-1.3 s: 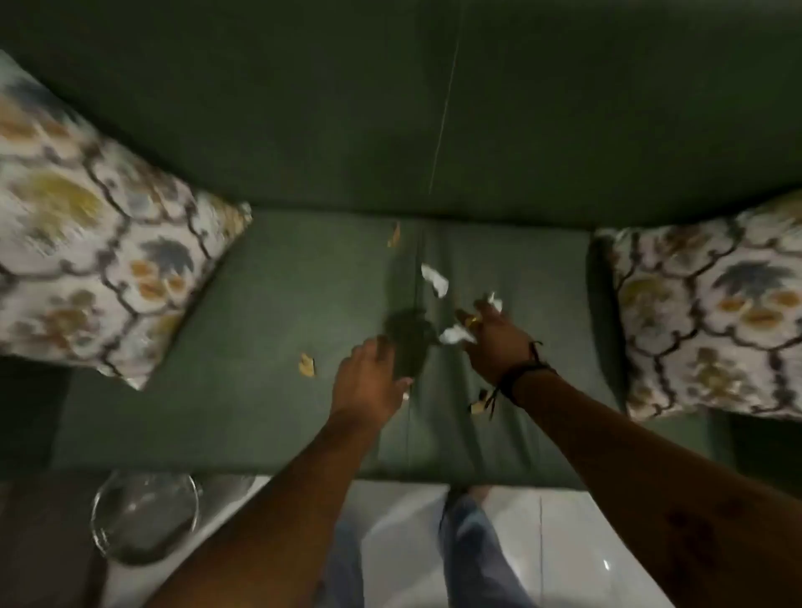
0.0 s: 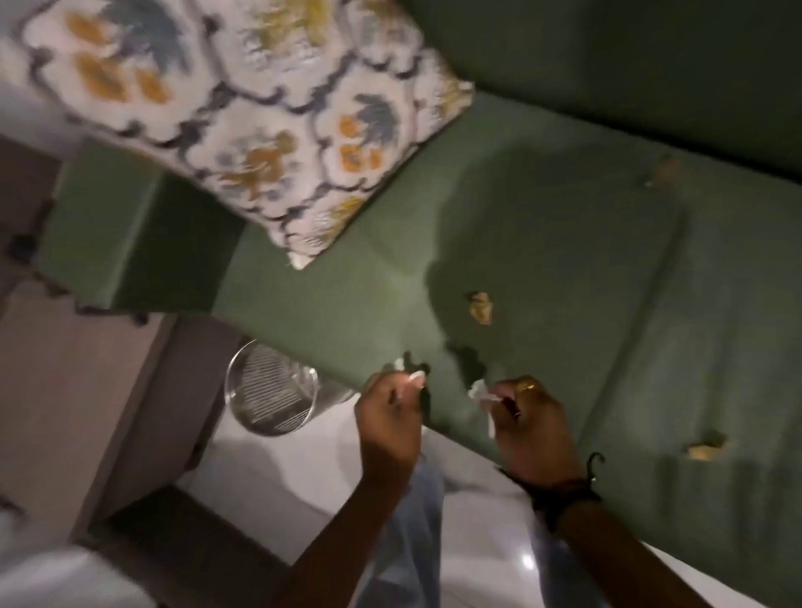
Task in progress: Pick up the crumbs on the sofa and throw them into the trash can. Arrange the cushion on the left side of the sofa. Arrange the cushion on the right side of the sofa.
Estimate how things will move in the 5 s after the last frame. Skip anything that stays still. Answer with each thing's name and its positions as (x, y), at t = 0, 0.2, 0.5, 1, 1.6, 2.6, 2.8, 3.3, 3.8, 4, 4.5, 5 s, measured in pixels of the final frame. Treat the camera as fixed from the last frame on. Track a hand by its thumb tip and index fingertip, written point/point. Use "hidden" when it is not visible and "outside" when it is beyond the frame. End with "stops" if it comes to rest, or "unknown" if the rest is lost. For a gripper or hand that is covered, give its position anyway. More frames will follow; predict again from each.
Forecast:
white paper scraps: (482, 394) (308, 422) (279, 385) hidden hidden hidden hidden hidden hidden hidden hidden hidden
small white paper scrap: (411, 375) (285, 407) hidden hidden hidden hidden hidden hidden hidden hidden hidden hidden
chunky yellow-brown crumb: (480, 307) (480, 307) (480, 307) (488, 307) (528, 307) hidden hidden hidden hidden hidden hidden hidden
floral patterned cushion: (251, 100) (251, 100) (251, 100) (251, 100) (251, 100) (251, 100) (251, 100) (223, 51) outside outside outside hidden
left hand: (412, 381)/(418, 397) (285, 410)/(284, 421) (254, 397)/(255, 391) (510, 330)/(486, 293) (522, 299)/(535, 293) (253, 392)/(256, 378) (226, 380)/(235, 366) (265, 136)/(200, 120) (309, 78)/(269, 31) (368, 22)/outside (641, 223)/(593, 193) outside
right hand: (487, 399)/(484, 408) (318, 424)/(313, 419) (288, 398)/(290, 375) (665, 422)/(728, 429) (704, 255)/(686, 274) (262, 386)/(263, 386) (250, 372)/(253, 361) outside (447, 63)/(503, 23) (502, 77)/(575, 44) outside outside

